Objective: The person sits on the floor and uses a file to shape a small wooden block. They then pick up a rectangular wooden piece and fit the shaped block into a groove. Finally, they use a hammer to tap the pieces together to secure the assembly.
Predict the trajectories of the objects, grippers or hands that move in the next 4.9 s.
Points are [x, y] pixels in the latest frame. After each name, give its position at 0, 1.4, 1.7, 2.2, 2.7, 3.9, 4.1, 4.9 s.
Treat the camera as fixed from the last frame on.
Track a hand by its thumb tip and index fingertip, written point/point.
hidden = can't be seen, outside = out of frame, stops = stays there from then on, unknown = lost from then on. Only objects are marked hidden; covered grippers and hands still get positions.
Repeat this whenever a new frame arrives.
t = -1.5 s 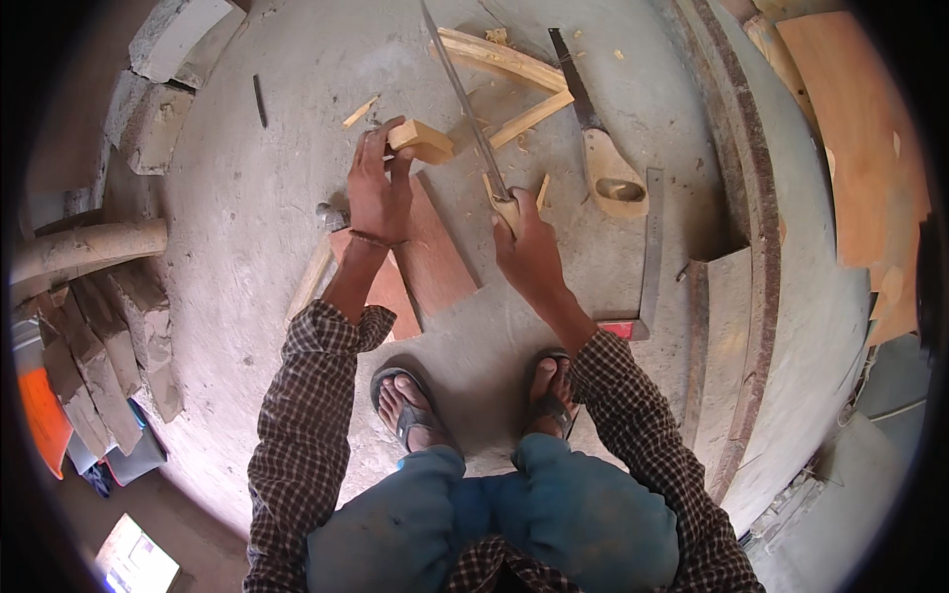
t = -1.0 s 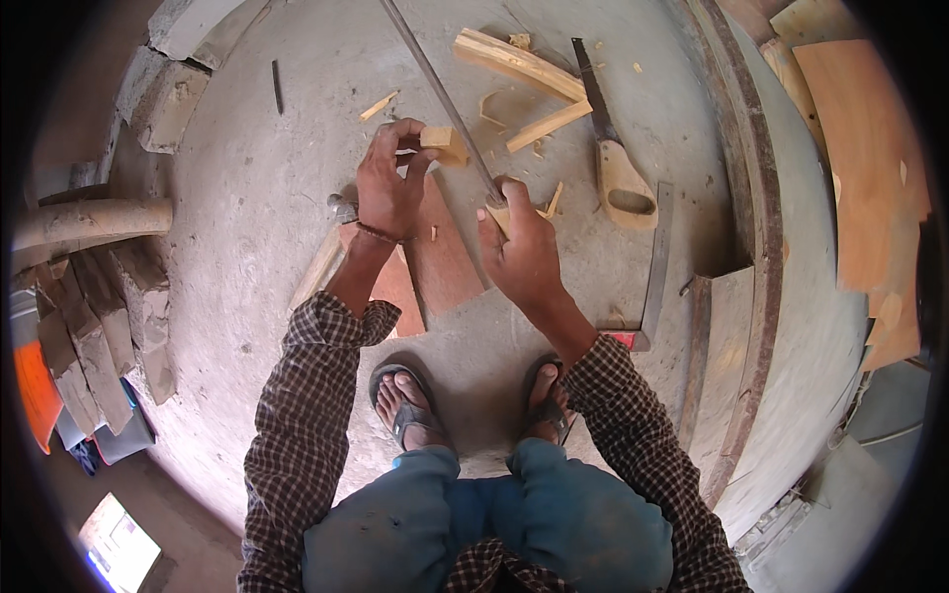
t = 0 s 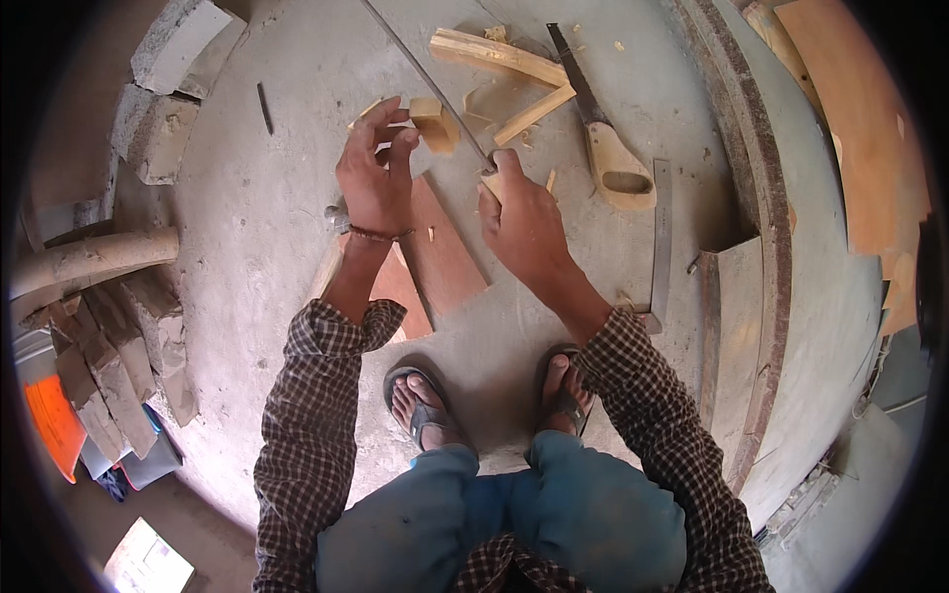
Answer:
small pale wooden block: [433, 125] [423, 146] stops
long knife with wooden handle: [452, 116] [448, 146] [462, 134] [465, 127] [478, 132] [453, 133] [452, 162] [451, 160]
left hand: [410, 131]/[393, 100] [402, 134]/[399, 138] [392, 139]/[390, 141] [399, 128]/[398, 126] [400, 127]/[394, 130] stops
right hand: [486, 188]/[497, 160] [474, 218]/[493, 194] [474, 211]/[494, 181] [480, 213]/[496, 181] [488, 222]/[505, 190] [476, 219]/[493, 189] [485, 241]/[498, 218] [488, 243]/[500, 222]

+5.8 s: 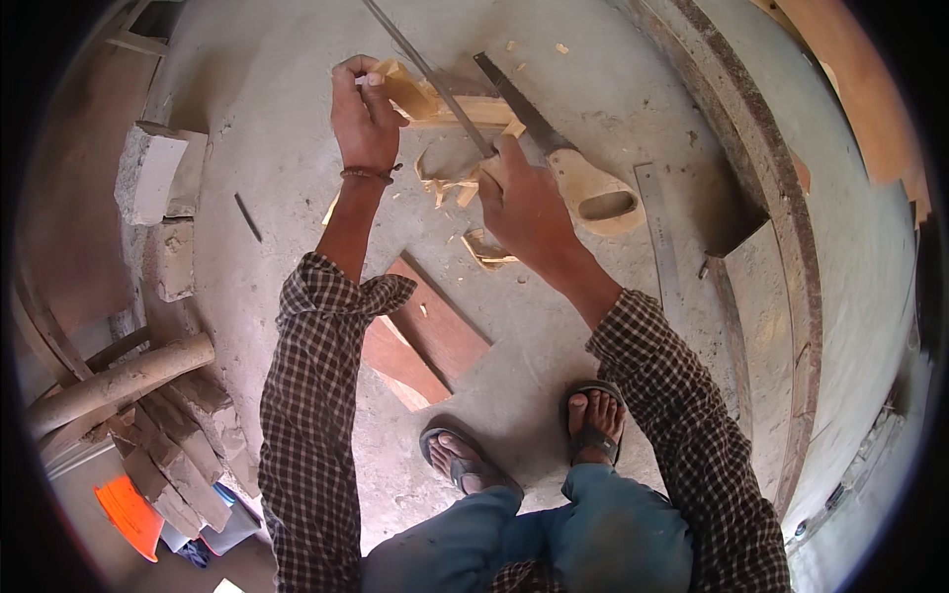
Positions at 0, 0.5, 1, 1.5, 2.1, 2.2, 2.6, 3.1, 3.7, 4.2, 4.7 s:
small pale wooden block: [405, 92] [410, 90] [416, 87] [390, 110] [409, 107] [407, 106] [414, 88] [419, 127] [397, 118] [395, 113] [397, 108]
long knife with wooden handle: [449, 101] [462, 93] [467, 117] [470, 119] [457, 97] [452, 98] [459, 119] [465, 108] [448, 100] [431, 93] [466, 104]
left hand: [374, 72]/[377, 68] [372, 73]/[379, 68] [379, 73]/[384, 68] [330, 121]/[338, 107] [353, 103]/[361, 91] [352, 102]/[360, 90] [405, 75]/[395, 57] [404, 122]/[429, 123] [389, 113]/[408, 113] [389, 107]/[402, 109] [366, 81]/[384, 103]
right hand: [481, 182]/[496, 156] [481, 173]/[496, 152] [489, 184]/[504, 163] [502, 187]/[513, 163] [497, 186]/[510, 155] [491, 188]/[503, 156] [499, 191]/[512, 167] [503, 188]/[515, 161] [497, 170]/[505, 140] [482, 168]/[491, 129] [503, 168]/[518, 144]

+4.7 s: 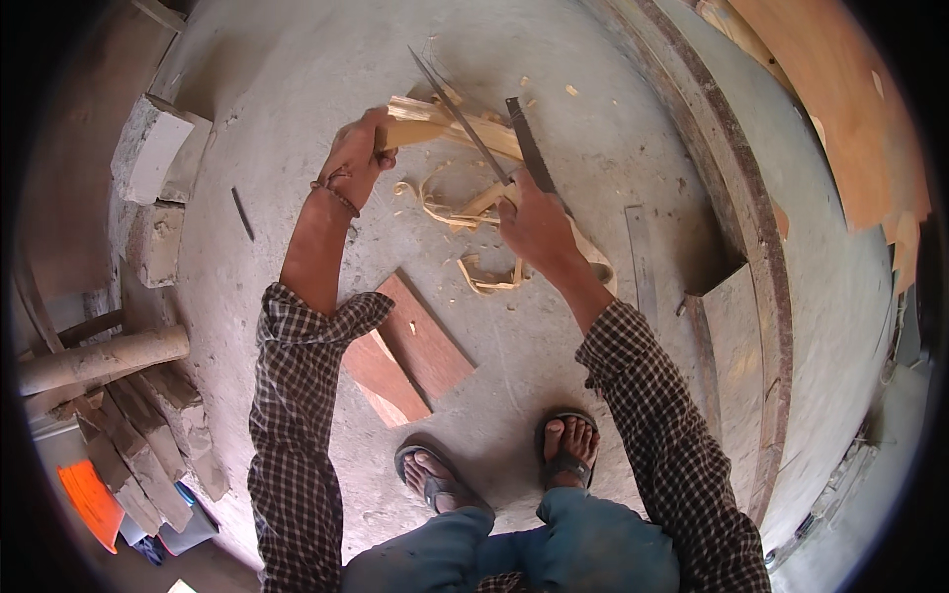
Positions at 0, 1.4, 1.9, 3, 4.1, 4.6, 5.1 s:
small pale wooden block: [409, 133] [433, 81] [438, 103] [429, 94] [426, 92] [430, 93] [367, 128]
long knife with wooden handle: [474, 138] [456, 95] [482, 125] [479, 134] [478, 131] [474, 129] [471, 139]
left hand: [385, 102]/[398, 126] [440, 81]/[413, 81] [426, 82]/[405, 92] [409, 76]/[391, 83] [403, 71]/[385, 79] [423, 67]/[397, 72] [320, 127]/[338, 133]
right hand: [502, 204]/[518, 182] [468, 172]/[489, 145] [490, 197]/[507, 180] [483, 191]/[497, 172] [486, 194]/[502, 174] [490, 198]/[507, 175] [502, 209]/[515, 173]

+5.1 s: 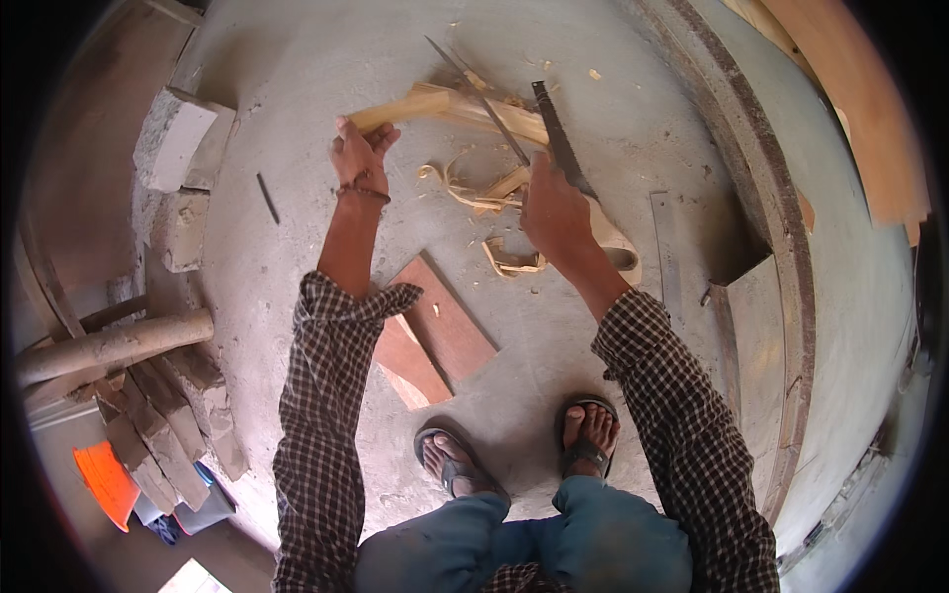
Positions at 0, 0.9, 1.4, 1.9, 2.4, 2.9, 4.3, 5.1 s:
small pale wooden block: [393, 111] [502, 352] [467, 293] [501, 302] [555, 306] [540, 344] [512, 453] [525, 372]
long knife with wooden handle: [497, 122] [509, 158] stops
larger reddish plywood rectangle: [443, 320] [443, 320] [440, 315] [427, 327] [382, 393] [405, 356] [392, 371] [401, 360]
smaller reddish plywood rectangle with pale patch: [408, 360] [416, 342] [386, 363] [365, 386] stops
left hand: [345, 111]/[364, 116] [404, 355]/[394, 349] [368, 369]/[370, 367] [401, 382]/[392, 361] [382, 397]/[377, 384] [376, 377]/[356, 347] [375, 343]/[394, 325] [384, 349]/[394, 330]
right hand: [528, 192]/[542, 157] [486, 333]/[488, 337] [465, 320]/[479, 283] [468, 309]/[479, 286] [516, 302]/[526, 279] [499, 347]/[524, 333] [472, 413]/[486, 424] [485, 380]/[504, 368]

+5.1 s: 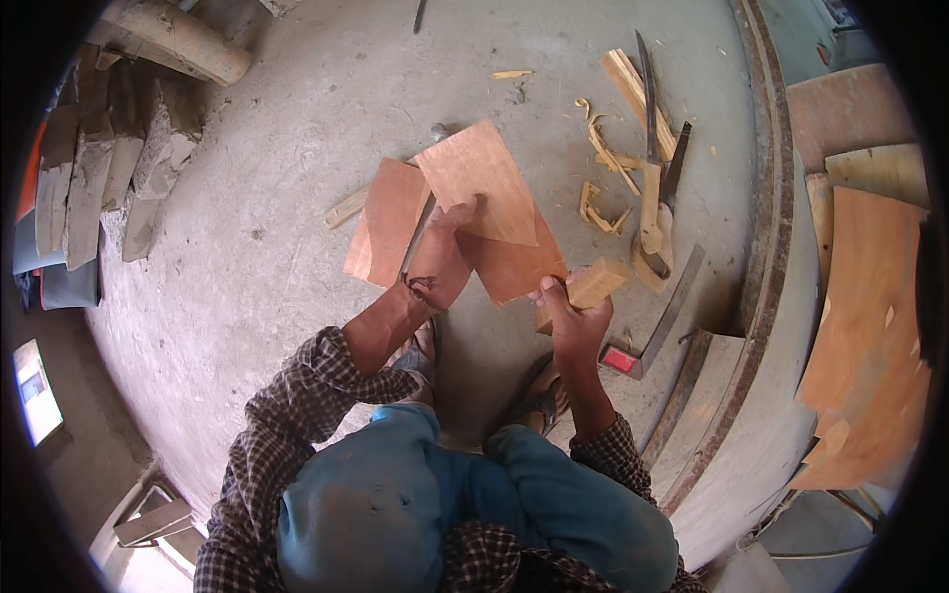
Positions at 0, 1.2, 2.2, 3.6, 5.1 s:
small pale wooden block: [583, 292] [527, 270] [512, 259] [512, 248] [498, 241]
larger reddish plywood rectangle: [492, 212] [510, 259] [496, 242] [503, 229] [499, 221]
left hand: [467, 195]/[477, 188] [514, 227]/[505, 199] [476, 211]/[513, 231] [512, 240]/[515, 232] [475, 196]/[468, 177]
right hand: [542, 280]/[562, 281] [526, 265]/[524, 236] [508, 266]/[525, 233] [507, 277]/[527, 237] [504, 287]/[545, 242]

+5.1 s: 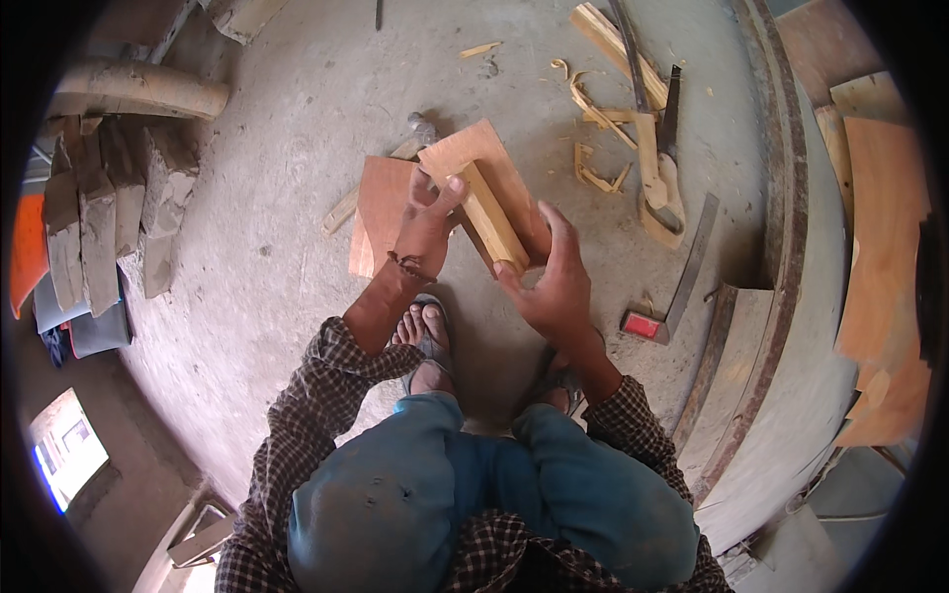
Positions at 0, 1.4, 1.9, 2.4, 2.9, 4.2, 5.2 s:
small pale wooden block: [489, 218] [525, 206] [529, 199] [547, 176] [560, 186] hidden hidden
larger reddish plywood rectangle: [486, 197] [496, 207] [506, 192] [525, 176] [538, 182] [549, 208] [592, 213]
left hand: [455, 176]/[451, 158] [453, 182]/[495, 187] [507, 204]/[517, 194] [524, 185]/[534, 183] [541, 193]/[535, 159] [567, 218]/[512, 165] [543, 236]/[544, 183]
right hand: [502, 264]/[538, 211] [513, 247]/[529, 210] [531, 239]/[551, 204] [535, 219]/[549, 188] [548, 213]/[541, 198] [544, 252]/[541, 218] [571, 258]/[566, 220]

